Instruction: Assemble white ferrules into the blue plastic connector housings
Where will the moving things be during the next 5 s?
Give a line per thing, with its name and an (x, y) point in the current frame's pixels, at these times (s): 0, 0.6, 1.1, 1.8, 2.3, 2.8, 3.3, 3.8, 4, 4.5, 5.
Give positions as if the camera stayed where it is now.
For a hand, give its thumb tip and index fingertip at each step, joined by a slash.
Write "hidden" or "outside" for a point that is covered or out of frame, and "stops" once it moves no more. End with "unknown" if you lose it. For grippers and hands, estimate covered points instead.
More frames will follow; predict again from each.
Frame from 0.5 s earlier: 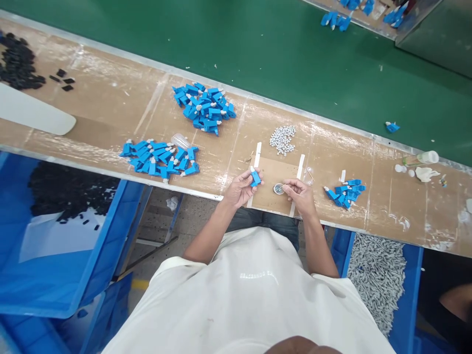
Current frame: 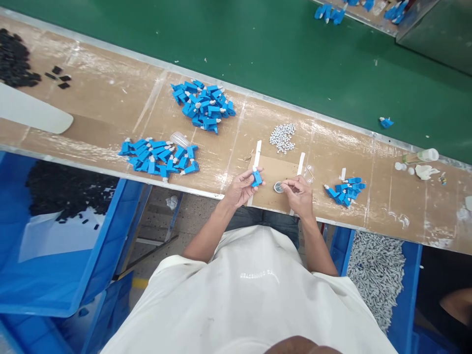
blue plastic connector housing: (257, 178) (275, 192) (275, 193) (261, 182) (261, 184) (262, 185) (274, 186) (280, 188) stops
left hand: (257, 177)/(261, 170) (275, 185)/(277, 192) (276, 187)/(276, 193) (263, 176)/(260, 181) (261, 180)/(259, 180) (262, 182)/(260, 181) (273, 181)/(273, 179) (281, 185)/(278, 181) (279, 184)/(279, 181) (279, 184)/(279, 181) (282, 186)/(281, 186)
right hand: (283, 184)/(280, 186) (304, 185)/(303, 183) (295, 187)/(292, 185) (291, 182)/(286, 179) (289, 155)/(284, 156) (290, 157)/(287, 158) (294, 181)/(292, 179) (289, 184)/(289, 183) (286, 184)/(287, 185) (284, 184)/(285, 184) (287, 188)/(283, 179)

